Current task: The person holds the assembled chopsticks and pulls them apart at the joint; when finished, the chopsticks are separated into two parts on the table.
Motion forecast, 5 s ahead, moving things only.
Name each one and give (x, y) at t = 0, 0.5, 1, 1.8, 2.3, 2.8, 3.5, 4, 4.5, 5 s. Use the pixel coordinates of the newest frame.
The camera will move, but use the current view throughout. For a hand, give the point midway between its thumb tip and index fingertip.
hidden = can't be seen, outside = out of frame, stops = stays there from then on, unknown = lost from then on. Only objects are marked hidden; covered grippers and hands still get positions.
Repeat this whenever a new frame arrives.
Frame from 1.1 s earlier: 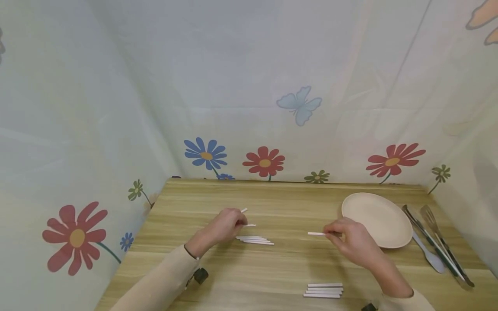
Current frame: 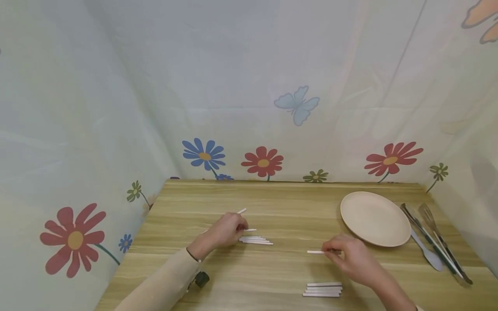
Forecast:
white chopstick handle half: (324, 252) (325, 257) (326, 260) (326, 264) (327, 265) (328, 265) (327, 269) (326, 273) (326, 276) (327, 277)
left hand: (241, 227) (240, 228) (241, 229) (241, 232) (241, 232) (240, 233) (234, 226) (226, 221) (221, 221) (218, 222)
right hand: (316, 250) (318, 254) (318, 257) (318, 262) (319, 262) (320, 263) (319, 267) (318, 270) (318, 273) (319, 274)

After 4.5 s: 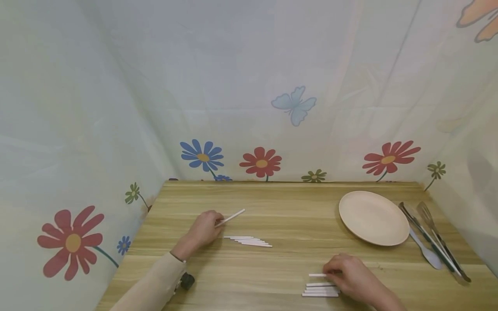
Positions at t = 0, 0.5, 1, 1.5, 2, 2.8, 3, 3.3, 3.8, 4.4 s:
white chopstick tip half: hidden hidden hidden hidden hidden (212, 229) (215, 228) (220, 225) (228, 221) (242, 220)
white chopstick handle half: (233, 216) (233, 216) (233, 216) (233, 216) (233, 216) (234, 216) (237, 216) (242, 214) (255, 211) (270, 217)
left hand: (220, 222) (217, 223) (217, 224) (217, 225) (216, 226) (217, 225) (219, 223) (224, 220) (233, 217) (246, 219)
right hand: (317, 273) (318, 274) (319, 275) (319, 277) (320, 277) (319, 276) (317, 268) (312, 255) (303, 239) (297, 229)

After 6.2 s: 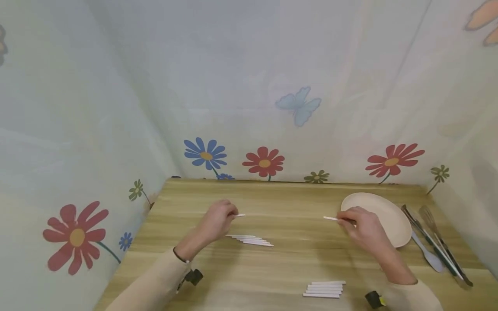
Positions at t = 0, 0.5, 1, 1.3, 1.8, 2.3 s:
white chopstick tip half: hidden (240, 220) (240, 223) (238, 226) (237, 230) (237, 232)
white chopstick handle half: hidden (329, 229) (328, 238) (327, 246) (327, 261) (328, 270)

